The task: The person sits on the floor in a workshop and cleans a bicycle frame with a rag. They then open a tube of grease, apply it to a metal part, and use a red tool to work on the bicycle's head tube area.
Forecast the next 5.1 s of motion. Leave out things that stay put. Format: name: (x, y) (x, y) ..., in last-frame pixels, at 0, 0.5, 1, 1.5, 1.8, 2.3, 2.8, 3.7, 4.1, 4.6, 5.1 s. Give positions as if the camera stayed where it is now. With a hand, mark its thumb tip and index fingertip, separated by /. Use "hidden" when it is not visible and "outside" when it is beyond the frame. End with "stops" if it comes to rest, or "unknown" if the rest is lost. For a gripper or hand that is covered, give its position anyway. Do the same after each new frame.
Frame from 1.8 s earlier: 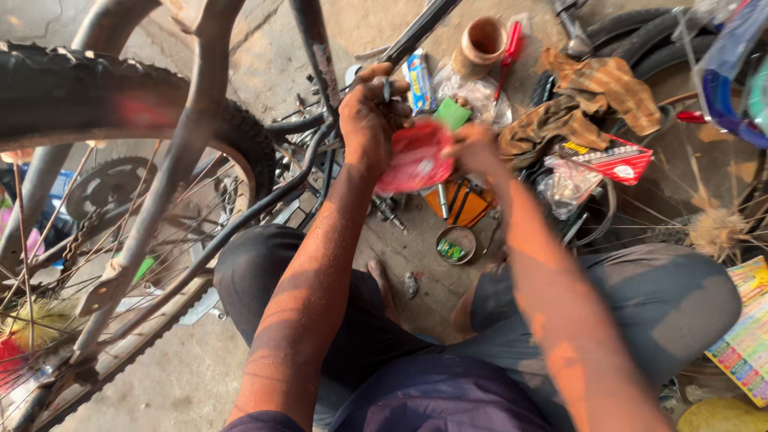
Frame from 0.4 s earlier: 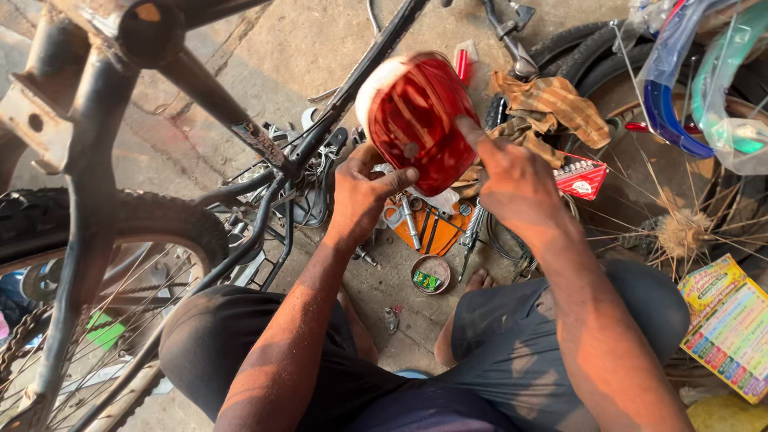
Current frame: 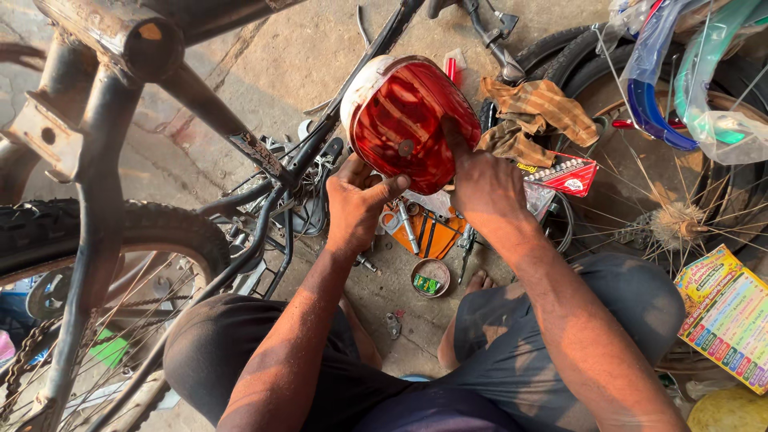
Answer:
red grease tub: (410, 124) (413, 126) (379, 149) (363, 196) (364, 211) stops
metal bearing cup: hidden hidden hidden hidden (368, 168) (361, 149) (379, 159) (393, 181) (381, 170) (377, 164) (387, 181)
left hand: (404, 181)/(391, 149) (401, 180)/(387, 147) (383, 177)/(370, 170) (358, 161)/(351, 165) (358, 167)/(362, 148) (343, 139)/(370, 121) (369, 171)/(372, 139) (377, 179)/(394, 158) (375, 183)/(376, 149) (373, 179)/(367, 134) (372, 183)/(389, 157)
right hand: (470, 182)/(454, 118) (427, 212)/(411, 164) (455, 186)/(429, 150) (448, 183)/(425, 137) (438, 190)/(420, 129) (432, 196)/(426, 140) (429, 183)/(403, 156) (434, 193)/(428, 159) (425, 213)/(420, 141) (415, 204)/(408, 163) (432, 190)/(430, 153)

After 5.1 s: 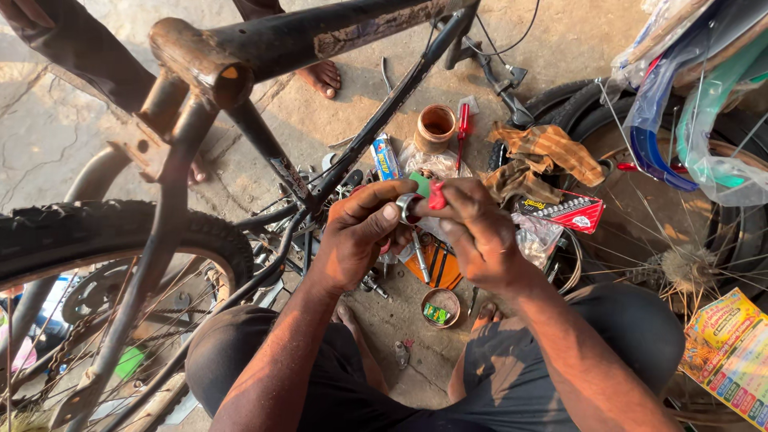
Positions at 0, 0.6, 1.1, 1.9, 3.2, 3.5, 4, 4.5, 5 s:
metal bearing cup: (407, 208) (398, 197) (398, 199) (394, 197) hidden hidden (404, 287) stops
steel axle spindle: (421, 258) (421, 258) (421, 258) (421, 258) (421, 258) (431, 265) (464, 184) (501, 211) (400, 192)
left hand: (394, 208)/(409, 187) (393, 213)/(386, 174) (391, 210)/(397, 180) (395, 217)/(387, 187) (411, 276)/(413, 251) (430, 257)/(433, 245) (471, 182)/(459, 180) (448, 230)/(453, 212) (405, 202)/(416, 190)
right hand: (447, 217)/(447, 183) (450, 204)/(433, 177) (449, 219)/(436, 193) (460, 237)/(461, 157) (510, 199)/(544, 136) (511, 199)/(544, 138) (543, 165)/(578, 124) (555, 132)/(552, 105) (467, 218)/(487, 134)

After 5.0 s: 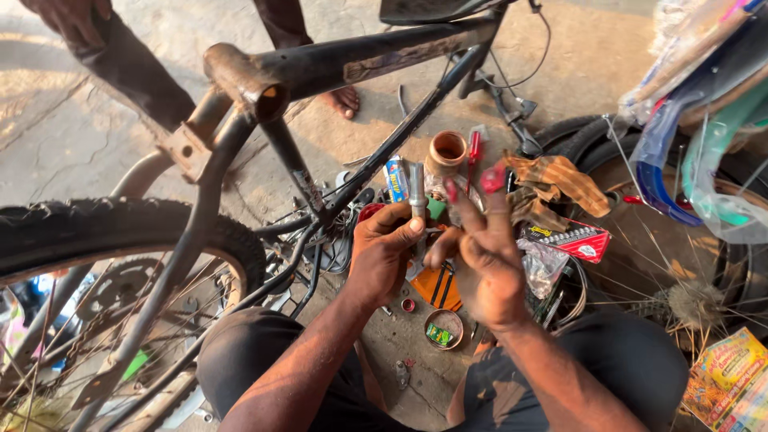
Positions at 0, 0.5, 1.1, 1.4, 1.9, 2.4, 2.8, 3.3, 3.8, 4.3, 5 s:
steel axle spindle: (418, 210) (429, 208) (430, 212) (420, 209) (425, 213) (439, 228) (437, 229) (436, 229) (436, 232) (434, 234) (421, 227)
left hand: (418, 222)/(429, 210) (427, 225)/(436, 215) (428, 227)/(435, 227) (424, 221)/(429, 209) (418, 221)/(432, 208) (430, 231)/(446, 225) (429, 231)/(446, 225) (428, 230)/(447, 222) (429, 232)/(449, 226) (436, 234)/(452, 228) (423, 225)/(443, 217)
right hand: (478, 239)/(498, 162) (466, 234)/(474, 165) (438, 234)/(466, 175) (442, 237)/(467, 183) (456, 233)/(483, 175) (469, 227)/(489, 172) (471, 224)/(480, 173) (493, 207)/(489, 160) (483, 210)/(474, 168) (488, 210)/(480, 167) (466, 229)/(473, 181)

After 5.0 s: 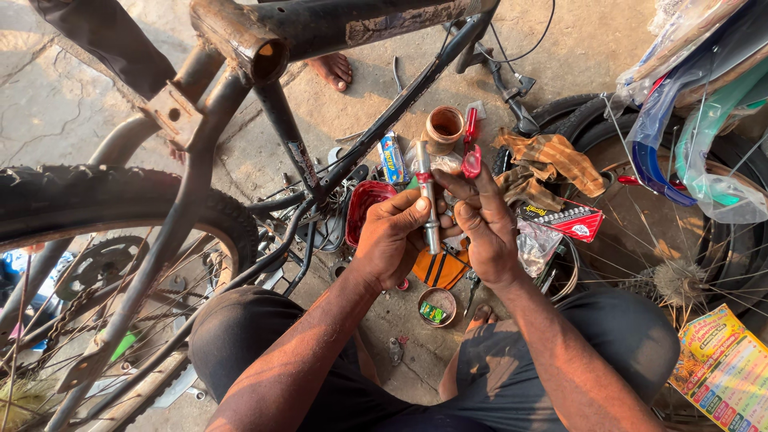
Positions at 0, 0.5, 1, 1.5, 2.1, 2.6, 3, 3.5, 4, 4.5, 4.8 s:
left hand: (422, 200)/(442, 192) (417, 195)/(433, 180) (425, 202)/(434, 199) (420, 200)/(432, 190) (417, 200)/(422, 194) (425, 209)/(426, 198) (430, 218)/(428, 204) (426, 214)/(425, 202) (421, 210)/(420, 202) (421, 210)/(421, 196) (421, 209)/(428, 196)
right hand: (466, 204)/(474, 154) (444, 227)/(456, 160) (429, 228)/(448, 163) (460, 223)/(461, 176) (462, 226)/(466, 162) (464, 240)/(455, 164) (454, 250)/(440, 175) (439, 253)/(429, 186) (466, 245)/(486, 184) (436, 250)/(470, 197) (466, 237)/(490, 185)

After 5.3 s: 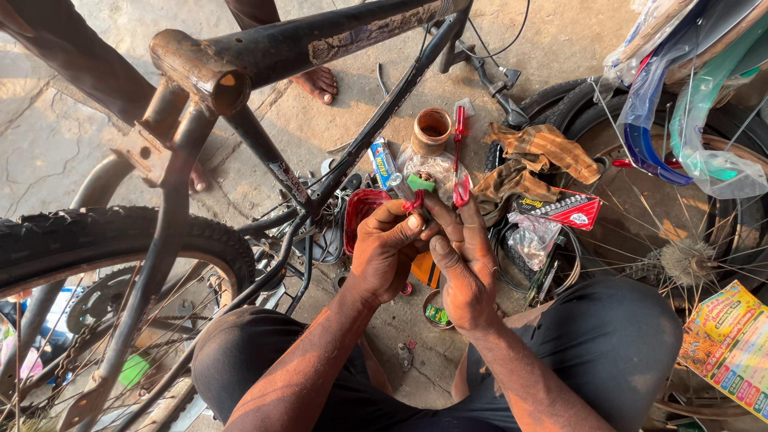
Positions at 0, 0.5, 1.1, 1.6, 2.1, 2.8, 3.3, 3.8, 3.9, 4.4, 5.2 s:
left hand: (413, 218)/(419, 207) (409, 211)/(415, 203) (406, 210)/(405, 198) (401, 203)/(418, 193) (413, 213)/(418, 190) (411, 210)/(405, 202) (412, 211)/(415, 200) (416, 217)/(415, 202) (417, 217)/(416, 203) (408, 207)/(412, 198) (409, 209)/(410, 200)
right hand: (440, 241)/(460, 186) (443, 236)/(465, 184) (431, 242)/(451, 193) (470, 206)/(482, 145) (457, 220)/(478, 154) (428, 233)/(442, 175) (431, 224)/(447, 168) (410, 237)/(430, 175) (408, 236)/(427, 177) (434, 233)/(449, 174) (422, 238)/(435, 178)

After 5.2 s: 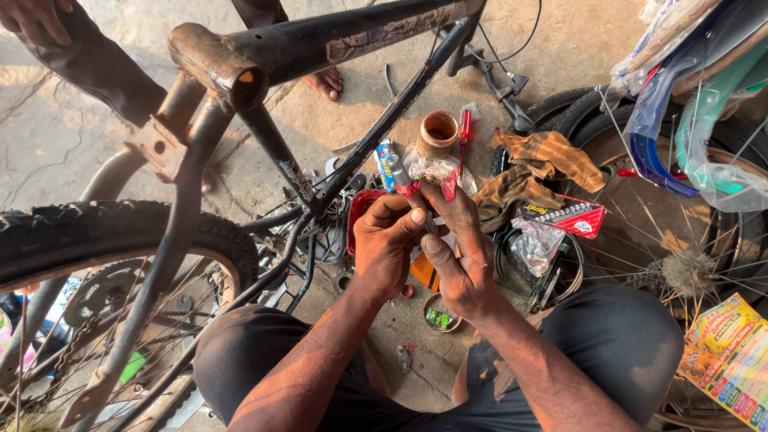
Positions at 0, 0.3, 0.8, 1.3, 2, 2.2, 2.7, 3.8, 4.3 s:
left hand: (417, 212)/(419, 203) (418, 212)/(425, 205) (419, 212)/(424, 204) (419, 214)/(421, 202) (423, 213)/(440, 208) (423, 215)/(440, 206) (423, 214)/(429, 203) (421, 212)/(432, 209) (428, 217)/(433, 220)
right hand: (431, 243)/(447, 182) (439, 235)/(454, 179) (428, 244)/(441, 194) (420, 241)/(426, 200) (464, 218)/(473, 164) (460, 219)/(468, 168) (458, 220)/(463, 174) (413, 233)/(427, 183) (418, 223)/(435, 190)

